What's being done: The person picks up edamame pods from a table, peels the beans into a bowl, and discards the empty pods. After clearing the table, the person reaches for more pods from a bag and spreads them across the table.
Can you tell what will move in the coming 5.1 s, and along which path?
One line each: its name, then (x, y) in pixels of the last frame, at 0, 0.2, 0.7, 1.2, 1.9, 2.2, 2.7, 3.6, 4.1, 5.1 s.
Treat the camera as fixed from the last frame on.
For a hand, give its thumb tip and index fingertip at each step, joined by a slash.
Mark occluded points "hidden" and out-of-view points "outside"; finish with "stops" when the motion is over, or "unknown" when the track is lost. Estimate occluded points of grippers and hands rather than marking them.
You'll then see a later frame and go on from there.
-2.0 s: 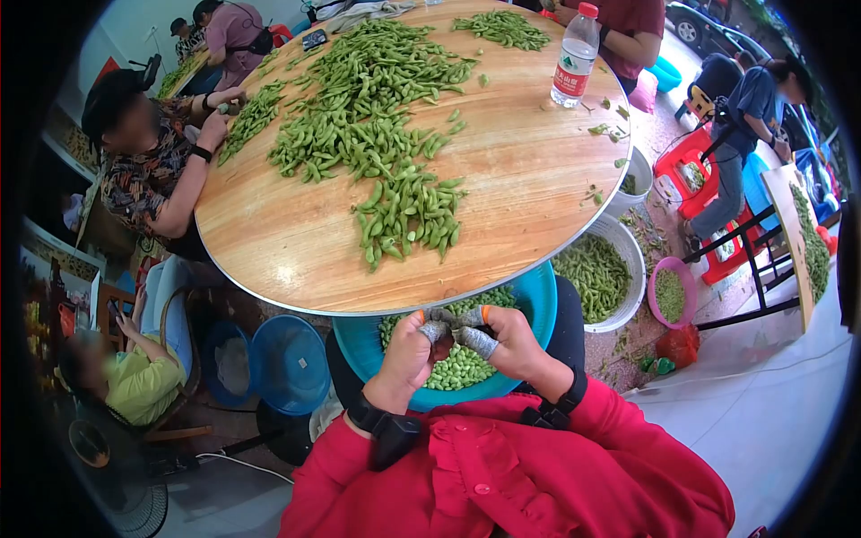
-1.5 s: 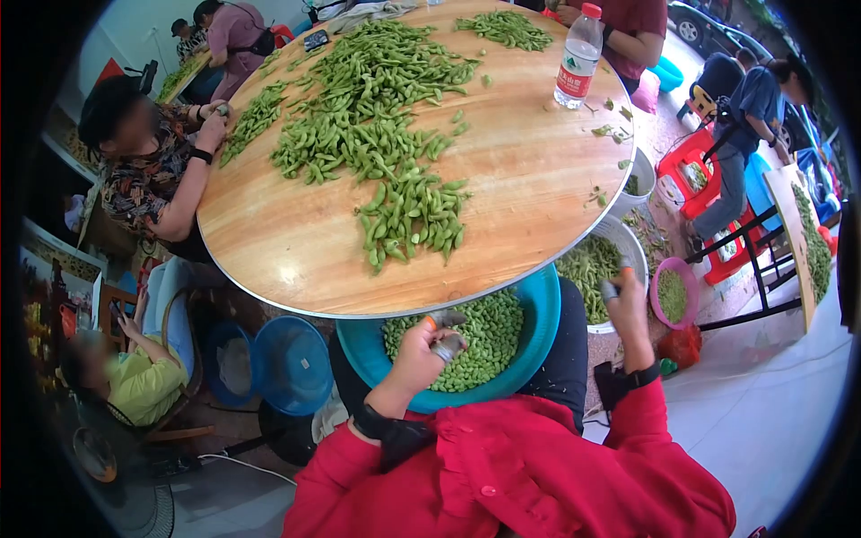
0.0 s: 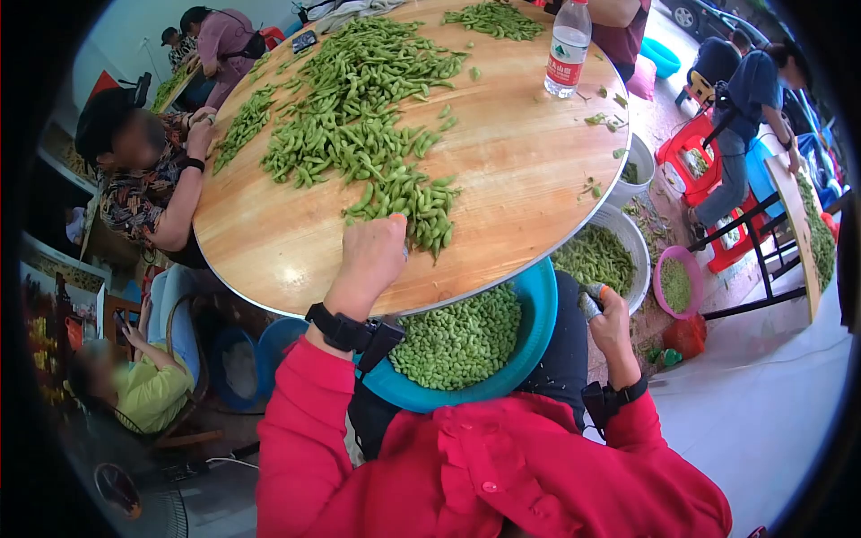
green edamame pod: hidden hidden hidden hidden hidden (357, 248) (441, 311) (489, 294) (456, 324) hidden
left hand: (403, 239)/(393, 233) (394, 244)/(387, 236) (416, 283)/(410, 271) (414, 267)/(408, 260) (372, 245)/(361, 242) (359, 244)/(361, 236) (441, 320)/(445, 310) (377, 244)/(366, 237) (453, 324)/(465, 326) (473, 322)/(466, 313)
right hand: (584, 300)/(585, 294) (585, 298)/(585, 293) (580, 296)/(580, 294) (554, 291)/(552, 285) (545, 299)/(543, 295) (539, 301)/(536, 294) (446, 324)/(448, 308) (494, 309)/(491, 294) (495, 334)/(480, 330) (538, 306)/(533, 296)

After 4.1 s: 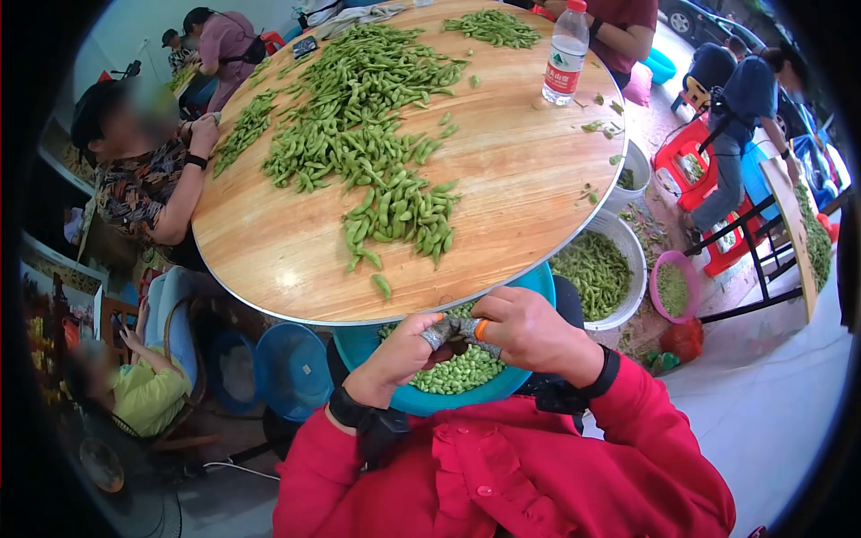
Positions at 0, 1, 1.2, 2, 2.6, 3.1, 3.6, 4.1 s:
green edamame pod: (457, 327) hidden hidden (469, 365) (471, 339) (456, 329) (452, 319) (443, 319)
left hand: (454, 327)/(466, 329) (472, 326)/(465, 317) (469, 328)/(462, 318) (461, 382)/(461, 376) (454, 372)/(456, 366) (445, 352)/(440, 342) (433, 354)/(433, 344) (442, 327)/(443, 329)
right hand: (496, 337)/(482, 332) (537, 310)/(532, 300) (534, 313)/(527, 307) (480, 374)/(474, 367) (470, 352)/(465, 334) (464, 336)/(462, 339) (460, 322)/(456, 324) (456, 331)/(452, 327)

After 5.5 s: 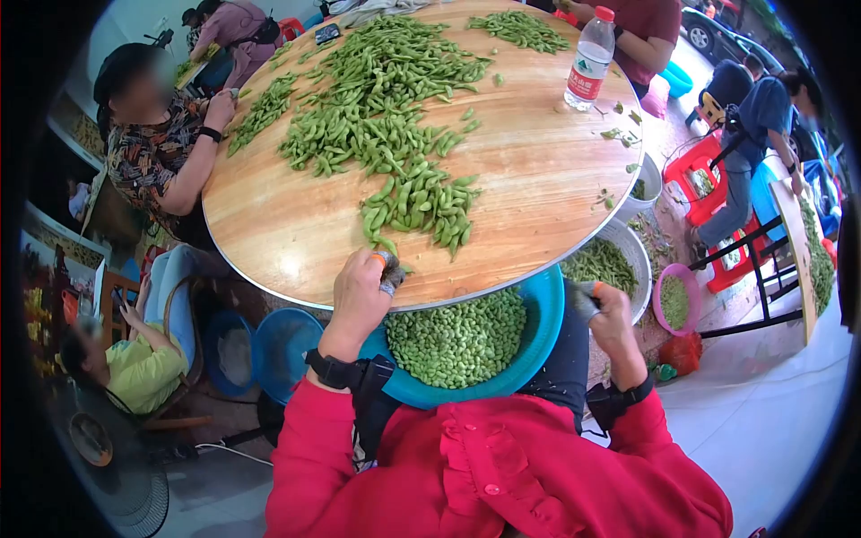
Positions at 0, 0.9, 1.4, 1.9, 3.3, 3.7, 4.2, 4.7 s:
green edamame pod: (400, 268) (472, 317) (476, 321) (471, 325) hidden hidden hidden hidden
left hand: (394, 273)/(387, 264) (467, 327)/(470, 325) (476, 333)/(467, 325) (462, 320)/(469, 328) (401, 323)/(399, 286) (464, 350)/(461, 308) (451, 351)/(460, 308) (457, 349)/(474, 340)
right hand: (575, 297)/(575, 290) (483, 318)/(477, 318) (487, 322)/(480, 320) (490, 326)/(481, 326) (596, 280)/(600, 275) (488, 344)/(492, 342) (473, 351)/(479, 346) (495, 350)/(493, 339)

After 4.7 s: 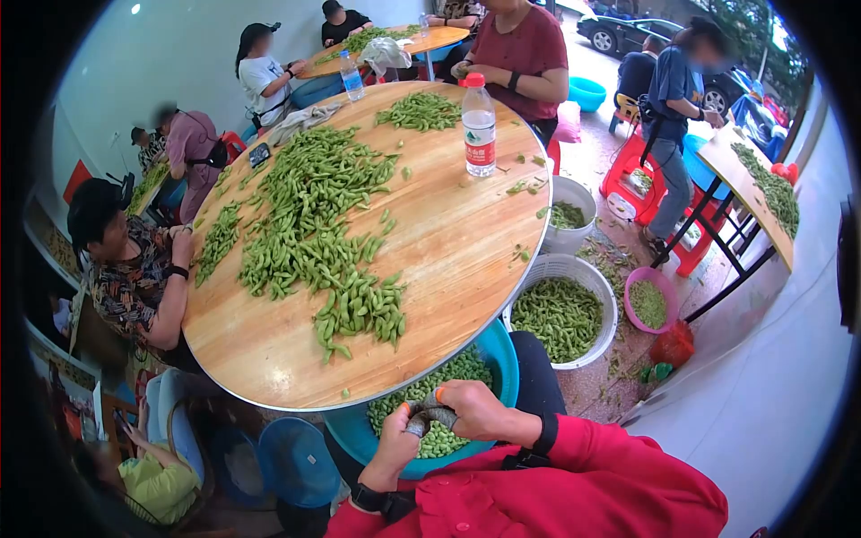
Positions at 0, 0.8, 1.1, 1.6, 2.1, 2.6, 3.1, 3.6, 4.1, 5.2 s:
green edamame pod: (342, 351) (342, 351) (342, 351) (334, 345) (388, 376) (415, 391) (419, 390) (418, 394) (416, 397) hidden
left hand: (419, 421)/(431, 410) (418, 418)/(426, 406) (349, 400)/(356, 386) (337, 360)/(335, 352) (381, 377)/(379, 372) (406, 398)/(402, 391) (418, 410)/(411, 393) (411, 415)/(408, 399) (407, 404)/(411, 397) (331, 359)/(317, 355)
right hand: (446, 415)/(441, 406) (435, 410)/(439, 406) (501, 339)/(499, 338) (558, 326)/(559, 323) (422, 380)/(416, 376) (422, 391)/(415, 394) (423, 394)/(416, 388) (422, 395)/(415, 397) (418, 400)/(415, 399) (544, 331)/(544, 325)

